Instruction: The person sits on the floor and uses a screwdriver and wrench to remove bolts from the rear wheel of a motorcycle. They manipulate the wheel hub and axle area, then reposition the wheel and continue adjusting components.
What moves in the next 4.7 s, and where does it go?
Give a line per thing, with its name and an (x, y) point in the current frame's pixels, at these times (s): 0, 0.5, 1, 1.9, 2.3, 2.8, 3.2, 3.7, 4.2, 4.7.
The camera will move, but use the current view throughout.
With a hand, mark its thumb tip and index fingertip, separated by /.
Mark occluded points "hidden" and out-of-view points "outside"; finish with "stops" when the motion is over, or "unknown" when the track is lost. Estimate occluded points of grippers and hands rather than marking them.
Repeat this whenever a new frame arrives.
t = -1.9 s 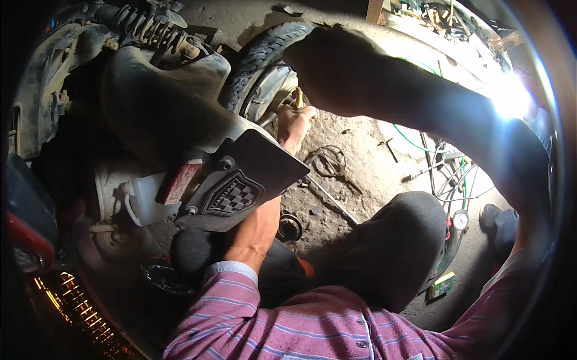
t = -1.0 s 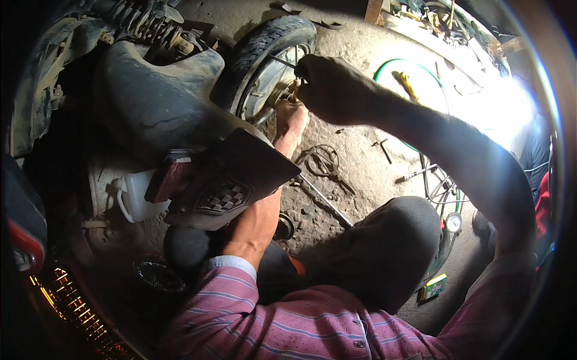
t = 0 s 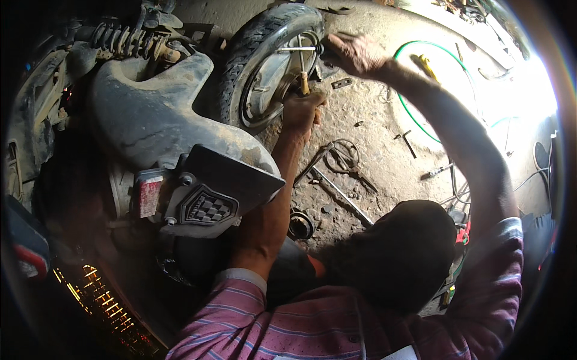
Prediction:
yellow-handled screwdriver: (303, 74) (306, 80) (302, 78) (303, 78) (305, 75) (297, 76) (289, 74) stops
dark green-handled screwdriver: (314, 49) (322, 56) (306, 94) (322, 64) (322, 48) (315, 65) (305, 69) (307, 66) (308, 42) (299, 67)
left hand: (322, 96)/(321, 98) (323, 102)/(321, 107) (311, 99)/(316, 105) (320, 101)/(319, 104) (322, 98)/(320, 101) (311, 95)/(315, 95) (307, 94)/(309, 95) (307, 95)/(308, 96) stops
right hand: (323, 62)/(323, 49) (330, 66)/(336, 56) (313, 112)/(311, 106) (332, 81)/(332, 67) (334, 54)/(330, 40) (326, 79)/(328, 69) (320, 90)/(324, 79) (323, 84)/(326, 70) (328, 52)/(327, 44) (310, 81)/(317, 70)

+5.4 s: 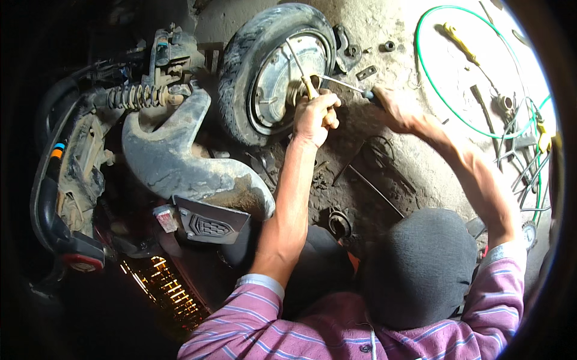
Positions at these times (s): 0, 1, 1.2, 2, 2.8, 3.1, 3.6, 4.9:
yellow-handled screwdriver: (306, 79) (323, 77) (326, 77) hidden (324, 69) (319, 69) (331, 67) (323, 76)
dark green-handled screwdriver: (360, 91) (257, 94) (252, 94) (241, 74) (337, 85) (299, 77) (279, 66) (257, 72)
left hand: (331, 96)/(331, 95) (343, 91)/(347, 99) (346, 92)/(349, 102) (344, 81)/(345, 96) (341, 84)/(344, 94) (341, 83)/(347, 92) (353, 86)/(354, 96) (349, 71)/(352, 94)
right hand: (367, 101)/(372, 90) (286, 95)/(261, 83) (275, 89)/(256, 79) (257, 100)/(253, 88) (346, 109)/(340, 77) (338, 97)/(313, 73) (296, 62)/(292, 51) (281, 85)/(274, 70)

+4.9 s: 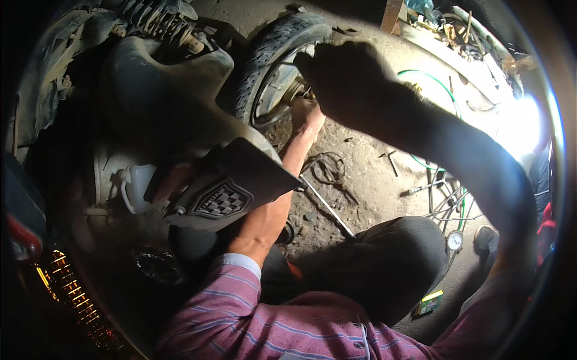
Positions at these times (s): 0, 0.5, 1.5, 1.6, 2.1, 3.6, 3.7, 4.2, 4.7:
yellow-handled screwdriver: (307, 91) (312, 76) (311, 77) (311, 78) (310, 80) (321, 73) stops
dark green-handled screwdriver: (298, 63) (311, 86) (319, 54) (323, 72) (325, 82) (330, 54) (322, 50) (288, 51) (282, 55)
left hand: (329, 94)/(323, 113) (319, 95)/(324, 99) (328, 100)/(324, 104) (327, 100)/(324, 104) (315, 119)/(309, 111) (269, 76)/(213, 59) (269, 75)/(214, 59) (271, 76)/(217, 63) (271, 77)/(223, 57)
right hand: (314, 83)/(312, 69) (323, 107)/(320, 84) (326, 59)/(326, 48) (332, 85)/(331, 78) (318, 101)/(326, 98) (353, 64)/(355, 59) (350, 54)/(361, 60) (328, 39)/(330, 34) (305, 56)/(306, 48)

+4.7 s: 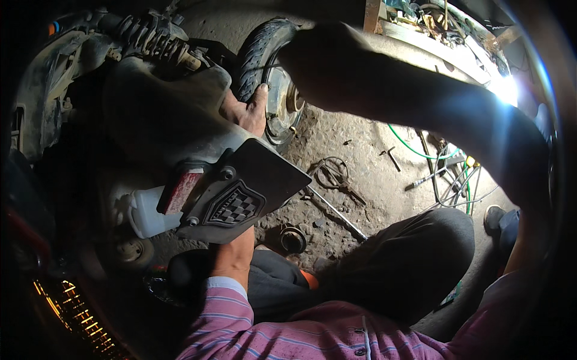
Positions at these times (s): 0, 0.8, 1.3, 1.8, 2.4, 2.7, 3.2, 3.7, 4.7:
scooter wheel with black tire: (270, 81) (276, 85) (278, 82) (277, 85) (273, 83) (274, 85) (277, 89) stops
dark green-handled screwdriver: (275, 65) (282, 54) (309, 88) (308, 96) (341, 69) (348, 103) (340, 101) (314, 76) (299, 95)
left hand: (266, 88)/(218, 74) (275, 84)/(229, 81) (281, 79)/(231, 80) (275, 91)/(221, 87) (260, 95)/(214, 92) (272, 121)/(232, 113) (261, 112)/(237, 108) (273, 102)/(235, 117) (274, 93)/(222, 99)
right hand: (297, 63)/(296, 55) (314, 59)/(311, 55) (312, 104)/(314, 89) (306, 118)/(314, 108) (350, 75)/(349, 67) (357, 117)/(355, 105) (351, 113)/(350, 104) (343, 75)/(347, 76) (312, 117)/(309, 103)

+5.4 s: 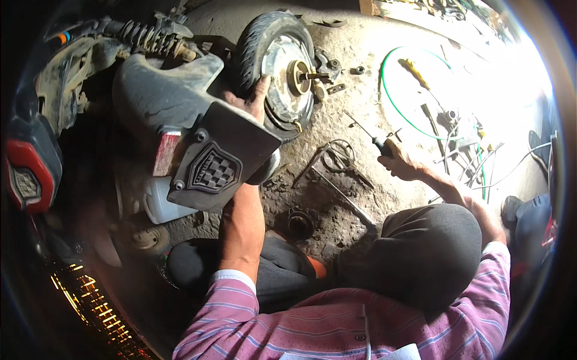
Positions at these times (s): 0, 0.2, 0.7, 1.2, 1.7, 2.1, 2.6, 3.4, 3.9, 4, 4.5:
scooter wheel with black tire: (276, 76) (276, 78) (274, 80) (272, 81) (278, 98) (274, 76) (276, 79) (276, 80) (271, 82) (267, 82) (271, 80)
dark green-handled screwdriver: (372, 138) (362, 132) (341, 127) (294, 85) (297, 85) (299, 85) (346, 114) (345, 118) (294, 78) (283, 78) (278, 79)
left hand: (270, 79)/(223, 94) (275, 107)/(224, 108) (263, 102)/(229, 117) (261, 108)/(235, 128) (269, 106)/(242, 122) (269, 93)/(254, 104) (273, 88)/(247, 81) (267, 104)/(249, 117) (270, 106)/(240, 124) (265, 108)/(240, 125) (270, 104)/(250, 106)
right hand: (381, 156)/(386, 150) (372, 154)/(377, 152) (354, 153)/(352, 138) (314, 98)/(302, 83) (300, 81)/(296, 71) (313, 107)/(312, 91) (356, 133)/(361, 127) (362, 135)/(356, 113) (312, 79)/(314, 78) (306, 80)/(306, 79) (300, 96)/(286, 77)

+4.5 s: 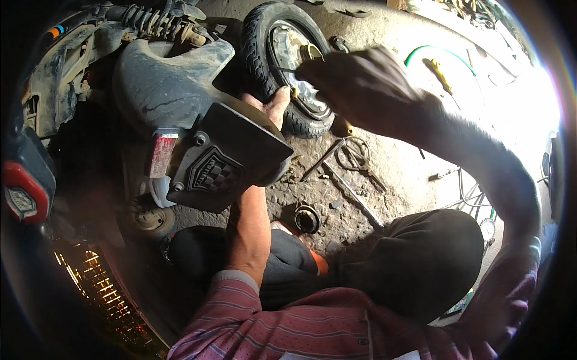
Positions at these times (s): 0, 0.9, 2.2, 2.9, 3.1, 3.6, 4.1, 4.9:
dark green-handled screwdriver: (296, 71) (304, 45) (360, 67) (375, 115) (358, 90) (311, 79) (322, 74) (330, 85)
left hand: (286, 95)/(264, 95) (293, 89)/(268, 77) (303, 103)/(270, 100) (291, 102)/(282, 105) (301, 92)/(281, 84) (295, 97)/(266, 104) (305, 106)/(279, 93) (298, 105)/(277, 83)
right hand: (320, 92)/(305, 69) (329, 43)/(330, 38) (376, 82)/(377, 72) (388, 144)/(388, 124) (381, 121)/(378, 96) (345, 102)/(351, 89) (345, 89)/(334, 78) (339, 107)/(345, 102)

